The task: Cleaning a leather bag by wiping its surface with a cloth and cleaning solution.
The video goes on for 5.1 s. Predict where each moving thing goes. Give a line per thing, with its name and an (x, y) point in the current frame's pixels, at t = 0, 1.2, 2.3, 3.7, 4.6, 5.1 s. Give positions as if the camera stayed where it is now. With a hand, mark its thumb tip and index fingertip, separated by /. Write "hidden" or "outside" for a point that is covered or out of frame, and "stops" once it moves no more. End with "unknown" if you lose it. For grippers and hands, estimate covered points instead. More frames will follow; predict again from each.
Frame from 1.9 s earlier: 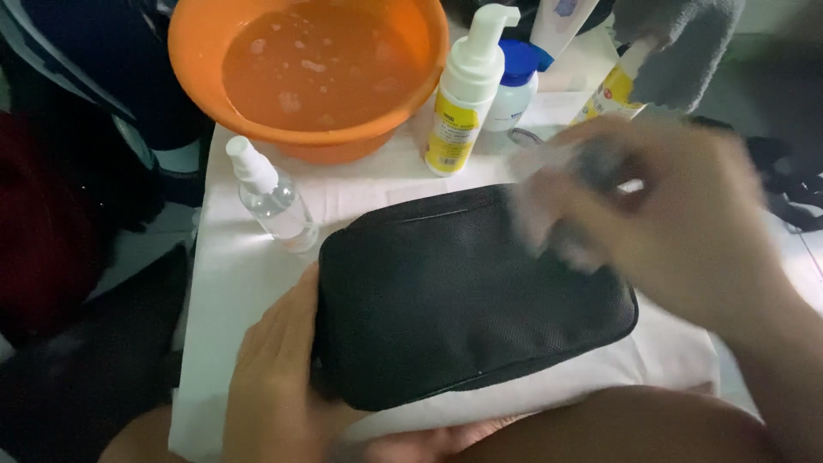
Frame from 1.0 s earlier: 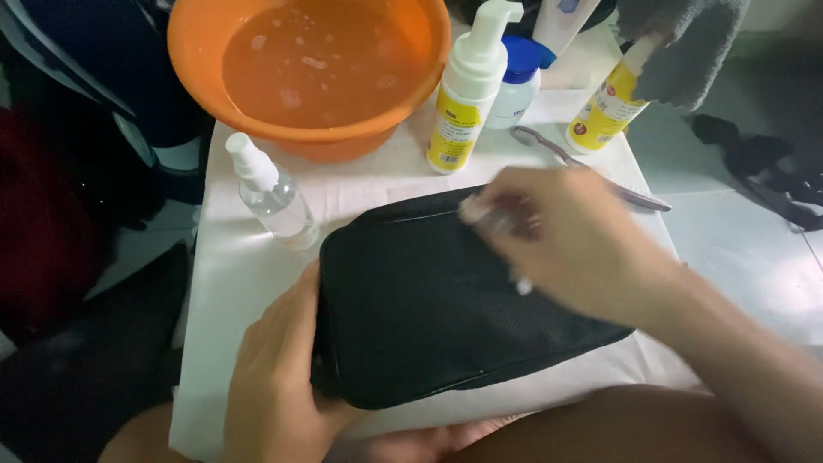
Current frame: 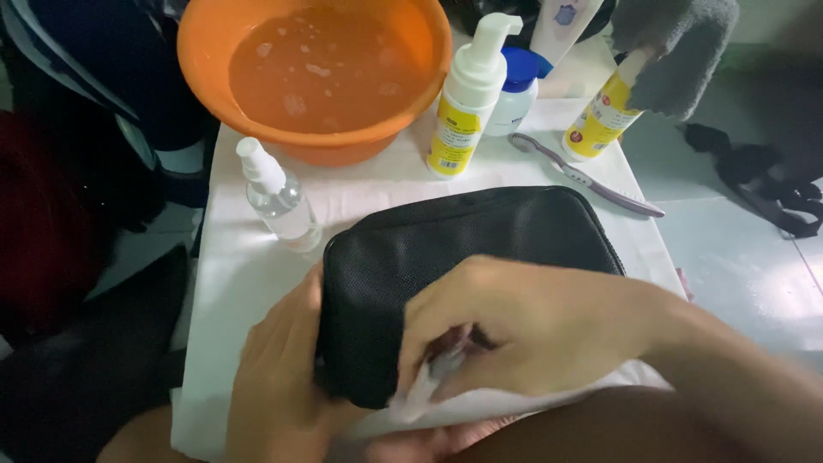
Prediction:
small white and grey cloth: (431, 379) (365, 285) (420, 274) (481, 331) (393, 346) (494, 338)
right hand: (450, 373)/(408, 381) (381, 299)/(353, 297) (455, 283)/(398, 279) (527, 321)/(491, 343) (453, 419)/(438, 407) (554, 340)/(518, 363)

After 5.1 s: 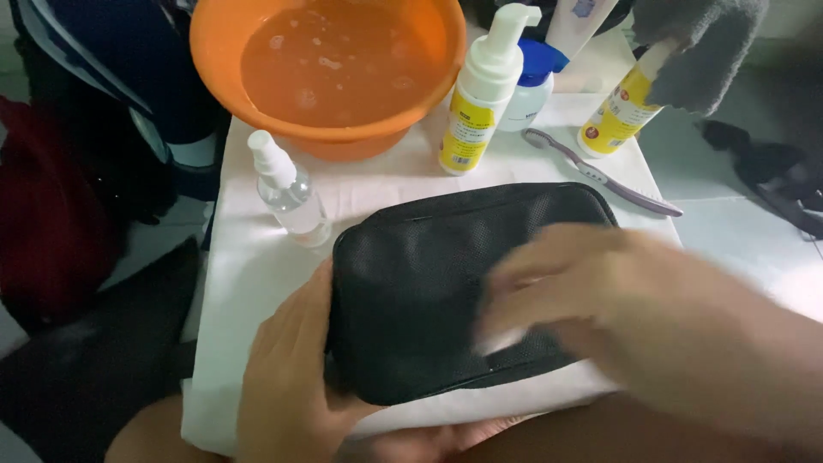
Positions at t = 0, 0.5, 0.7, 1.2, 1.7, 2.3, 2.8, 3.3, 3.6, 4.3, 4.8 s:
small white and grey cloth: (499, 340) (590, 305) (456, 324) (586, 276) (544, 317) (473, 346) (537, 233) (439, 375) (551, 210) (573, 210) (560, 315)
right hand: (561, 343)/(523, 366) (626, 332)/(628, 355) (547, 340)/(495, 364) (648, 300)/(605, 311) (607, 341)/(563, 359) (543, 365)/(501, 398) (591, 243)/(536, 245) (475, 377)/(422, 379) (554, 232)/(539, 221) (605, 228)/(574, 222) (596, 318)/(547, 310)

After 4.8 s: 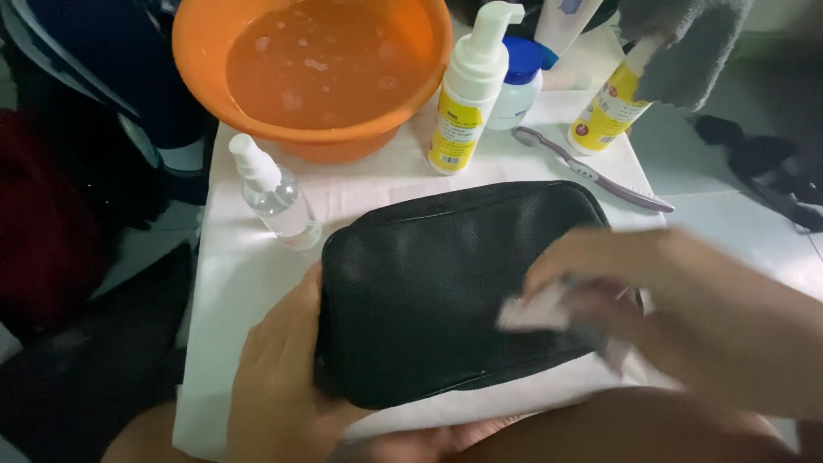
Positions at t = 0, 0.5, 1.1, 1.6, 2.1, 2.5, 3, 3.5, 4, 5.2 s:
small white and grey cloth: (553, 309) (580, 350) (545, 335) (555, 220) (500, 257) (465, 288) (523, 205) (507, 249) (433, 327) (477, 276)
left hand: (387, 382)/(328, 270) (376, 377)/(320, 272) (349, 352)/(322, 272) (378, 381)/(326, 262) (387, 378)/(324, 265) (367, 381)/(327, 264) (365, 375)/(330, 267) (385, 381)/(330, 268) (386, 381)/(324, 265) (371, 382)/(322, 267)
right hand: (590, 311)/(540, 304) (614, 354)/(560, 369) (585, 351)/(530, 351) (576, 254)/(543, 231) (547, 256)/(519, 229) (493, 305)/(450, 298) (541, 236)/(516, 211) (542, 233)/(505, 228) (450, 340)/(422, 336) (486, 287)/(472, 281)

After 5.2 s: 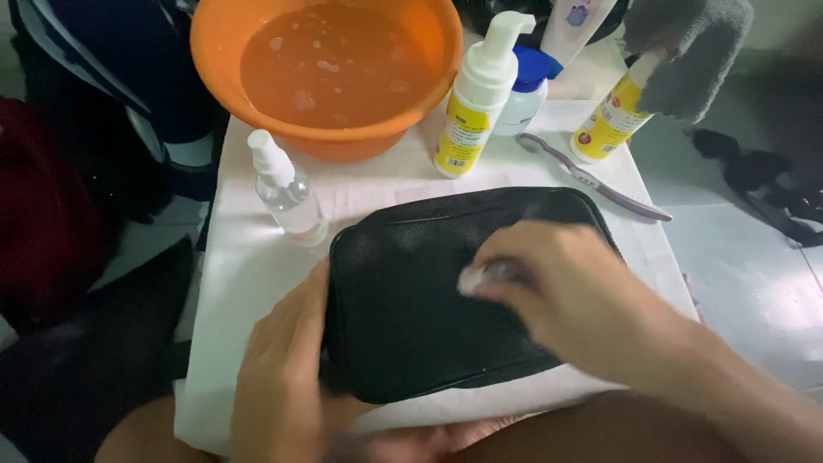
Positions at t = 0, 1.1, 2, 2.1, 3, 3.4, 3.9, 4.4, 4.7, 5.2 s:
small white and grey cloth: (482, 277) (488, 248) (492, 234) (464, 261) (433, 313) (486, 233) (460, 268) (416, 365) (488, 240) (469, 337)
left hand: (374, 379)/(331, 264) (387, 377)/(335, 265) (378, 373)/(334, 267) (381, 383)/(333, 264) (387, 382)/(330, 264) (387, 383)/(332, 267) (388, 376)/(332, 266) (398, 377)/(331, 267) (398, 376)/(330, 263) (391, 379)/(334, 269)
right hand: (491, 287)/(477, 281) (496, 276)/(480, 251) (511, 252)/(482, 237) (477, 283)/(453, 275) (467, 330)/(428, 324) (498, 257)/(477, 231) (480, 284)/(442, 265) (471, 357)/(410, 360) (509, 265)/(473, 238) (488, 351)/(447, 333)

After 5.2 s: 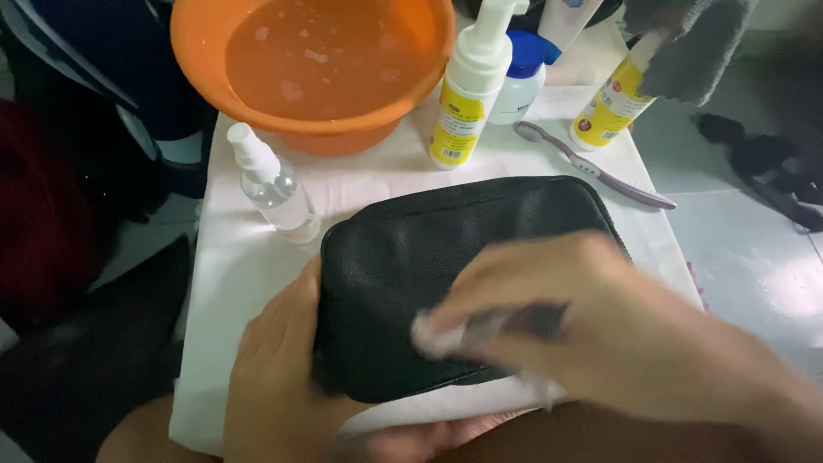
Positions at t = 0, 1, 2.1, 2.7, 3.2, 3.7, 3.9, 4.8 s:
small white and grey cloth: (463, 334) (572, 202) (499, 306) (526, 254) (561, 201) (486, 309) (585, 188) (539, 218)
left hand: (387, 377)/(325, 265) (383, 383)/(326, 261) (366, 377)/(325, 261) (381, 379)/(325, 262) (386, 382)/(323, 261) (375, 384)/(328, 263) (387, 383)/(324, 262) (394, 382)/(322, 258)
right hand: (483, 349)/(440, 330) (592, 222)/(559, 196) (518, 318)/(485, 303) (550, 270)/(508, 250) (577, 233)/(542, 201) (517, 316)/(472, 294) (604, 222)/(568, 185) (537, 235)/(530, 210)

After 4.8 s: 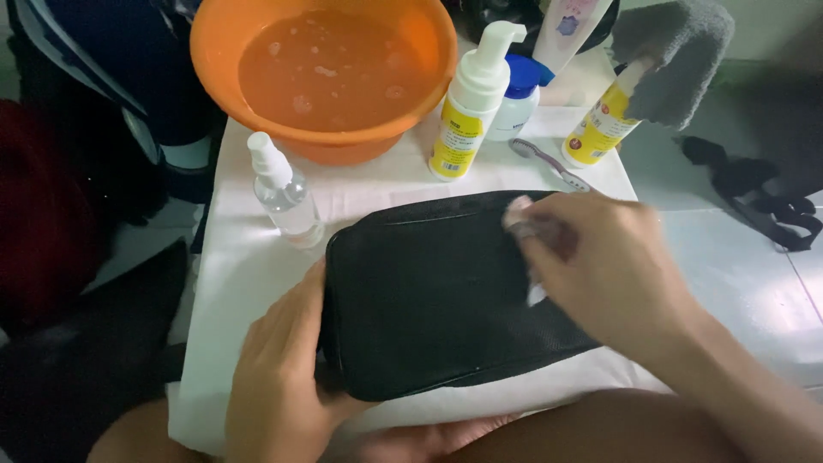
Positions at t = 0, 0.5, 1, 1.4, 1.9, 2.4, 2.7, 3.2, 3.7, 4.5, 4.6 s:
small white and grey cloth: (530, 229) (489, 221) (405, 321) (409, 235) (388, 266) (388, 340) (381, 235) (396, 355) (388, 266) (428, 312) (439, 329)
left hand: (392, 384)/(326, 264) (383, 386)/(330, 267) (383, 385)/(325, 268) (359, 373)/(326, 268) (359, 368)/(327, 267) (378, 381)/(328, 270) (358, 360)/(328, 266) (375, 378)/(327, 269) (382, 388)/(327, 269) (374, 383)/(330, 272) (384, 386)/(329, 272)
right hand: (528, 245)/(521, 221) (507, 252)/(477, 217) (450, 322)/(391, 321) (442, 258)/(402, 228) (425, 275)/(377, 271) (431, 320)/(370, 351) (416, 254)/(365, 238) (443, 328)/(387, 366) (429, 287)/(391, 300) (473, 304)/(408, 311) (486, 319)/(428, 330)

